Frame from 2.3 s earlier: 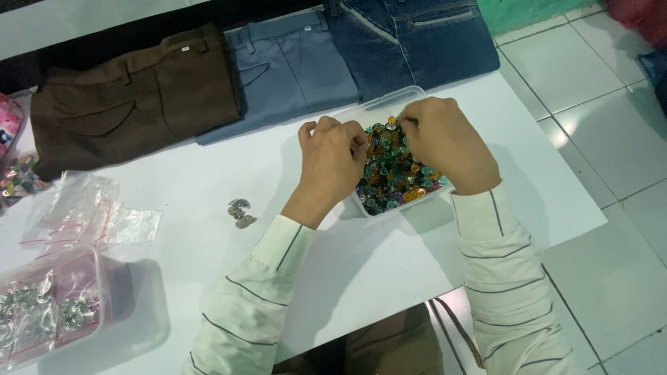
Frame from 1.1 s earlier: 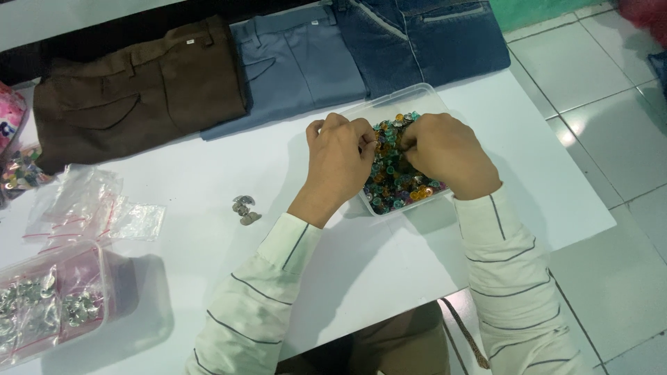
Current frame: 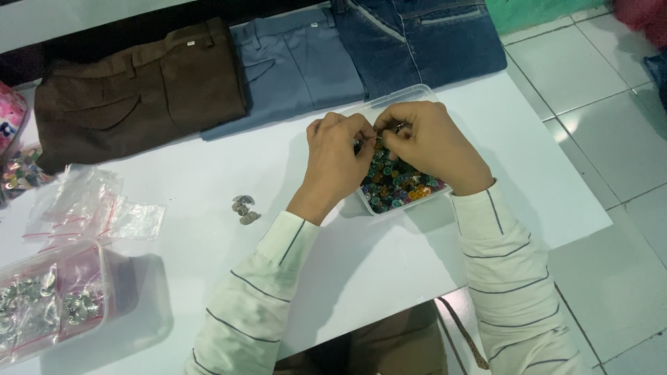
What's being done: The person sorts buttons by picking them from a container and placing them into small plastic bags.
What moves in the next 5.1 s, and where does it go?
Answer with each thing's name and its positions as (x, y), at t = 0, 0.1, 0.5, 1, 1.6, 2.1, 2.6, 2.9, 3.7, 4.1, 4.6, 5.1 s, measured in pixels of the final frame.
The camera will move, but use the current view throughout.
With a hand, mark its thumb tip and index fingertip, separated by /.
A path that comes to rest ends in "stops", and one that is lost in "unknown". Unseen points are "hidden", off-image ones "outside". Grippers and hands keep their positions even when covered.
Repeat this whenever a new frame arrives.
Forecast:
right hand: (387, 138)/(374, 132) (381, 139)/(376, 133) (386, 134)/(378, 126) (386, 125)/(380, 115) (387, 125)/(378, 116) (409, 149)/(392, 137) (390, 145)/(383, 141) (383, 157)/(376, 151) (400, 136)/(389, 132) (399, 164)/(394, 158) (396, 142)/(387, 135) (387, 142)/(381, 138)

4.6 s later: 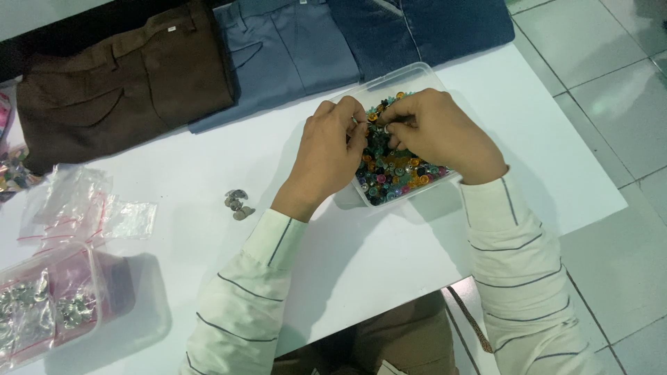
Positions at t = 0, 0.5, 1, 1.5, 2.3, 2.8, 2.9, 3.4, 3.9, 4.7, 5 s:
small handful of silver buttons: (365, 123) (368, 125) (361, 108) (283, 189) (239, 230) (240, 232) (239, 228) hidden hidden hidden hidden
silver button: (387, 127) (380, 128) (364, 108) hidden hidden hidden hidden hidden hidden hidden hidden
left hand: (359, 129)/(365, 125) (362, 130)/(368, 127) (352, 117)/(359, 114) (299, 192)/(299, 190) (239, 237)/(239, 230) (236, 243)/(228, 224) (236, 241)/(228, 224) (236, 242)/(228, 217) (238, 244)/(210, 200) (238, 235)/(227, 207) (240, 239)/(231, 210)
right hand: (393, 129)/(384, 121) (383, 129)/(376, 125) (373, 107)/(363, 100) (279, 202)/(269, 201) (241, 236)/(235, 232) (251, 232)/(241, 216) (251, 233)/(239, 218) (250, 222)/(233, 202) (252, 241)/(225, 192) (255, 229)/(236, 208) (256, 226)/(238, 204)

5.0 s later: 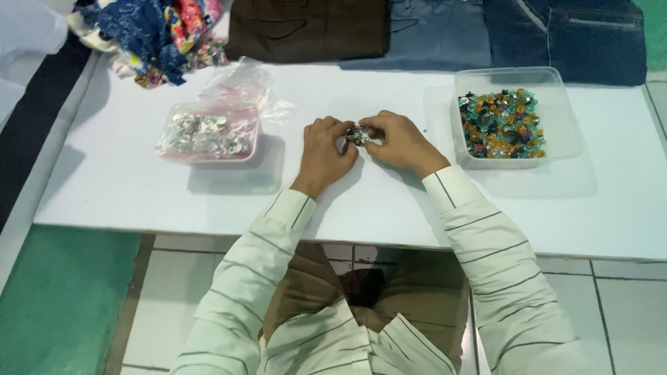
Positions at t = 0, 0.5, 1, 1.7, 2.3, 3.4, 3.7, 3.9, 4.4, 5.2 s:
small clear zip bag: (276, 111) (276, 111) (276, 111) (283, 117) (346, 97) (362, 85) (362, 82) (364, 84) (357, 75) (360, 75)
left hand: (351, 149)/(353, 126) (351, 152)/(351, 127) (351, 153)/(352, 131) (312, 134)/(297, 119) (333, 92)/(333, 79) (371, 101)/(365, 93) (369, 97)/(365, 89) (363, 96)/(366, 92) (364, 91)/(364, 87) (367, 91)/(364, 91)
right hand: (368, 143)/(361, 123) (364, 146)/(363, 126) (364, 146)/(365, 130) (369, 145)/(365, 133) (379, 108)/(387, 95) (375, 86)/(373, 89) (377, 87)/(373, 89) (375, 86)/(373, 88) (366, 87)/(364, 87) (366, 82)/(367, 81)

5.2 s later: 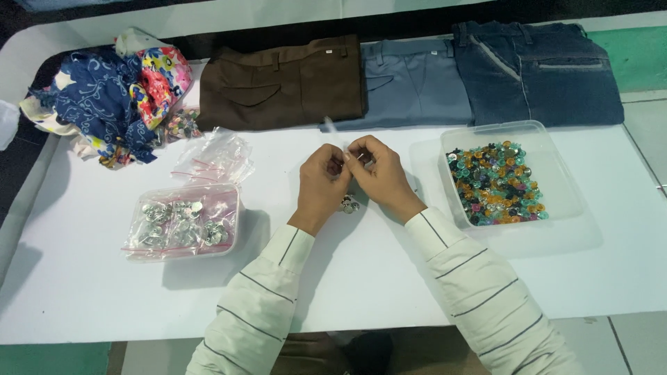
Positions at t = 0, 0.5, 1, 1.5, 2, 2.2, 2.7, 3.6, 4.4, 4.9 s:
small clear zip bag: (339, 143) (337, 144) (336, 144) (342, 154) (342, 160) (341, 160) (345, 159) (335, 151) (325, 149) (327, 150)
silver button: hidden hidden hidden hidden hidden hidden hidden hidden (340, 195) (345, 175)
left hand: (348, 161)/(344, 162) (342, 160)/(341, 162) (342, 161)/(342, 161) (342, 162)/(341, 166) (343, 170)/(342, 176) (343, 165)/(340, 170) (356, 174)/(350, 136) (345, 161)/(332, 135) (339, 158)/(323, 133) (341, 160)/(324, 133)
right hand: (346, 156)/(347, 153) (353, 158)/(349, 158) (353, 159)/(351, 145) (354, 160)/(349, 146) (348, 153)/(343, 151) (349, 150)/(344, 152) (353, 148)/(351, 147) (356, 151)/(351, 155) (345, 199)/(339, 192) (352, 184)/(345, 174)

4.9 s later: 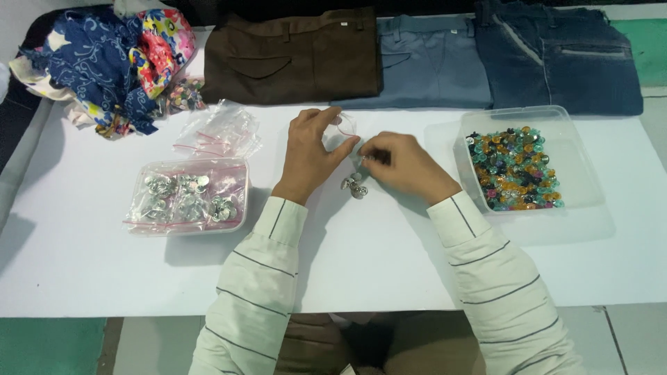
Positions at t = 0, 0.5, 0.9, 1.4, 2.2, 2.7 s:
small clear zip bag: (342, 128) (357, 136) (354, 134) (341, 128) (346, 129) (359, 136)
silver button: (360, 155) (377, 125) (348, 138) (339, 119) (342, 122) (352, 129)
silver button: hidden hidden hidden (354, 176) (365, 158) (374, 125)
left hand: (356, 140)/(340, 110) (372, 147)/(358, 117) (369, 144)/(354, 116) (358, 133)/(340, 108) (362, 138)/(345, 112) (371, 146)/(357, 118)
right hand: (367, 165)/(360, 155) (380, 125)/(377, 117) (386, 116)/(381, 112) (357, 183)/(340, 177) (371, 160)/(363, 159) (381, 125)/(372, 122)

